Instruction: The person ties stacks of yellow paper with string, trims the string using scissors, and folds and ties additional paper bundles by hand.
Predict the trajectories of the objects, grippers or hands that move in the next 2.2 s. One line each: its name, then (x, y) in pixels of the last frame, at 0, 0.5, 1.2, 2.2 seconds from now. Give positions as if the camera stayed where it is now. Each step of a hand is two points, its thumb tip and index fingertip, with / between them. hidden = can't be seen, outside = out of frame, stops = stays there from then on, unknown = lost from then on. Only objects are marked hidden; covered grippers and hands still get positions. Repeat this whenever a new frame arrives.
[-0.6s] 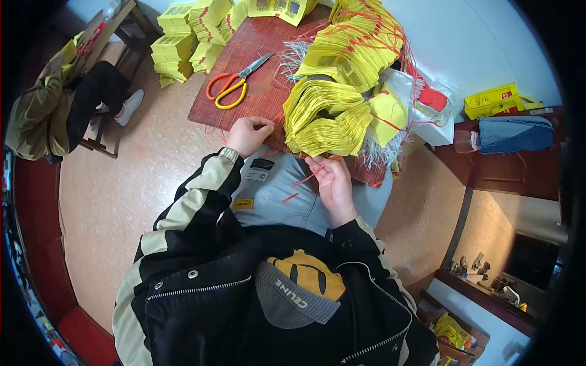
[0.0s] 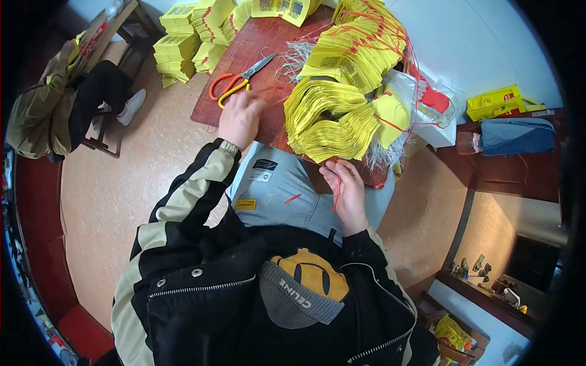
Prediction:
length of red string: (338, 183) (342, 182) (335, 172) (321, 165)
left hand: (254, 110)/(262, 100) (268, 106)/(265, 111) (319, 170)/(319, 172) (322, 159)/(324, 166)
right hand: (341, 166)/(338, 161) (346, 165)/(343, 161) (341, 151)/(339, 148) (323, 170)/(325, 166)

